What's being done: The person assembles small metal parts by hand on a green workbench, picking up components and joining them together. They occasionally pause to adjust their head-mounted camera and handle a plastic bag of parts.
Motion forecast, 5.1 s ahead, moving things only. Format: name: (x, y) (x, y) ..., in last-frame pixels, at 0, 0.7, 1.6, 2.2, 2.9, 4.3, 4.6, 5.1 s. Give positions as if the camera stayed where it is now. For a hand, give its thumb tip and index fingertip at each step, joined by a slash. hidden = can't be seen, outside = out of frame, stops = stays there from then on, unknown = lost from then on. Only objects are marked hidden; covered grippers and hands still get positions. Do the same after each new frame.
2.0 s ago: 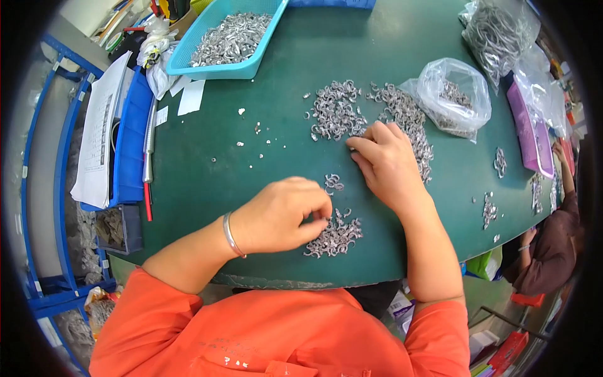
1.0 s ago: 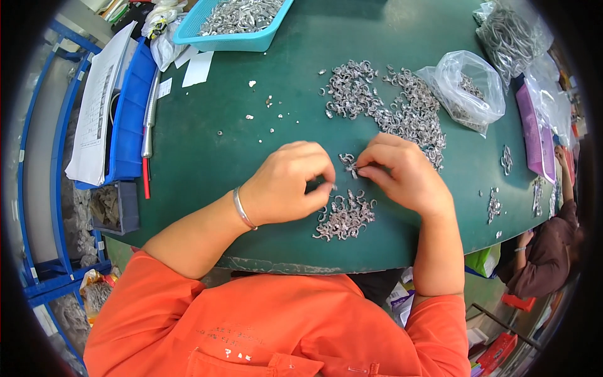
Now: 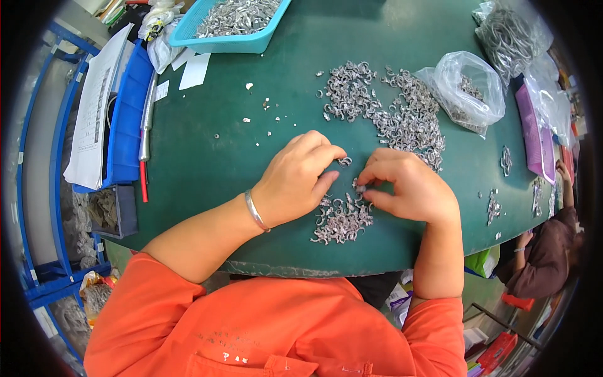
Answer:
left hand: (334, 175)/(341, 161) (332, 183)/(331, 180) (313, 158)/(327, 135) (316, 155)/(324, 151) (317, 161)/(322, 154) (317, 159)/(323, 153) (325, 166)/(327, 157) (318, 158)/(333, 143)
right hand: (368, 195)/(367, 184) (362, 173)/(353, 162) (378, 146)/(371, 131) (384, 151)/(381, 144) (362, 173)/(361, 165) (347, 152)/(344, 139) (348, 178)/(352, 169) (358, 165)/(354, 159)

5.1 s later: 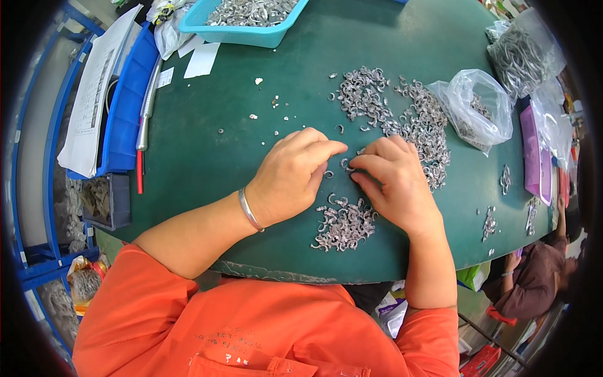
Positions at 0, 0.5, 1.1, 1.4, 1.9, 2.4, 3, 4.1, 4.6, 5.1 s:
small cluster of curved metal parts: (347, 165) (358, 156) (358, 165) (357, 165) (357, 165) hidden hidden hidden hidden hidden
left hand: (323, 162)/(341, 149) (329, 198)/(336, 191) (334, 178)/(344, 164) (328, 172)/(335, 165) (330, 184)/(345, 157) (330, 179)/(342, 140) (334, 198)/(341, 197) (326, 191)/(324, 186) (344, 157)/(350, 146) (325, 181)/(333, 171)
right hand: (363, 172)/(360, 167) (371, 162)/(370, 149) (367, 168)/(367, 155) (368, 165)/(370, 158) (380, 167)/(378, 149) (370, 164)/(364, 150) (365, 149)/(346, 133) (355, 189)/(357, 182) (364, 166)/(363, 156) (375, 185)/(372, 172)

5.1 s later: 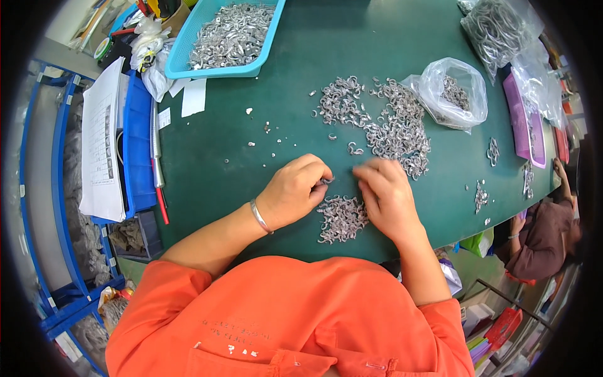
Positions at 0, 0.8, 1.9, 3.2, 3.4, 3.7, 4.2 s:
left hand: (322, 185)/(327, 176) (327, 185)/(330, 178) (329, 119)/(334, 112) (325, 140)/(328, 134) (317, 158)/(319, 155) (314, 185)/(319, 177) (332, 168)/(337, 155)
right hand: (364, 181)/(360, 172) (364, 179)/(365, 175) (365, 158)/(363, 153) (357, 152)/(356, 146) (352, 167)/(354, 164) (348, 182)/(349, 176) (350, 162)/(349, 151)

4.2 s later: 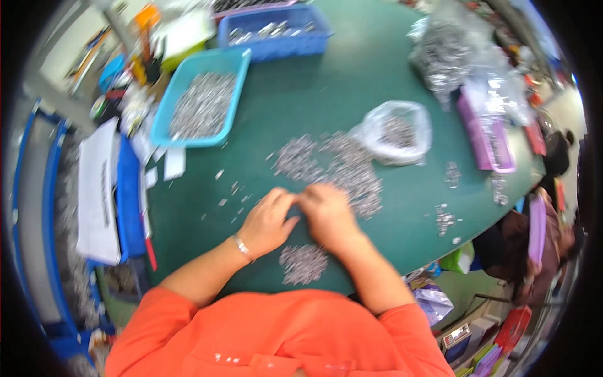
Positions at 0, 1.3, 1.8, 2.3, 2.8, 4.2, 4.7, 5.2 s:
left hand: (293, 218)/(295, 207) (274, 207)/(278, 202) (275, 207)/(277, 204) (277, 209)/(279, 203) (285, 208)/(283, 204) (295, 214)/(294, 207) stops
right hand: (308, 211)/(304, 202) (287, 213)/(288, 207) (287, 211)/(287, 207) (287, 213)/(284, 206) (293, 212)/(287, 202) unknown

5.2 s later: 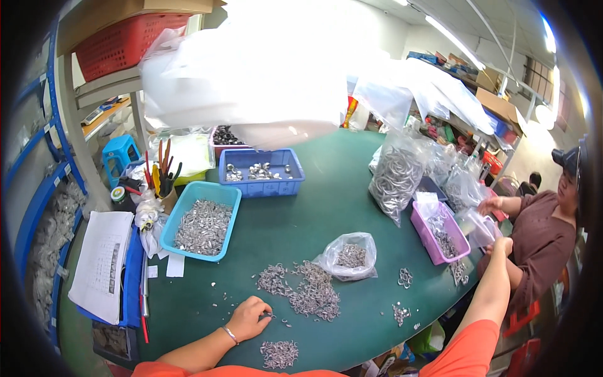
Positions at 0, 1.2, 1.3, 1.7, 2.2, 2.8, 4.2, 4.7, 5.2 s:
large clear plastic bag: hidden (290, 21) (293, 25) (275, 38) (291, 12) (249, 36) (483, 52) (502, 109) (437, 37)
left hand: (271, 319)/(271, 313) (280, 320)/(278, 317) (279, 319)/(278, 314) (190, 134)/(214, 129) (211, 79)/(223, 75) (214, 81)/(233, 82) (251, 165)/(211, 96) (283, 277)/(289, 262) (254, 316)/(254, 307)
right hand: (499, 226)/(496, 242) outside outside (333, 13)/outside outside (303, 16)/(294, 2) (524, 57)/(511, 47) (529, 127)/(524, 124) (449, 54)/(451, 49)

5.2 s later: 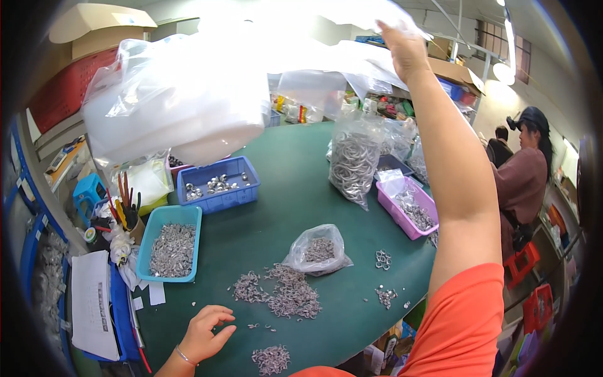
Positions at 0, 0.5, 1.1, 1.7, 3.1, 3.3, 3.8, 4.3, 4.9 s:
large clear plastic bag: (363, 14) (302, 40) hidden hidden hidden hidden hidden hidden hidden
left hand: (233, 328)/(231, 319) (224, 333)/(223, 327) (222, 338)/(223, 331) (224, 342)/(226, 339) (260, 355)/(260, 352) (260, 354)/(259, 352) (267, 321)/(270, 319) (272, 326)/(272, 318) (258, 332)/(262, 325)
right hand: (376, 28)/(379, 23) (315, 33)/(323, 7) (314, 40)/(314, 29) (317, 308)/(309, 306) (262, 333)/(257, 328) (285, 344)/(278, 339) (312, 326)/(307, 322) (290, 333)/(284, 324) (301, 325)/(296, 321)

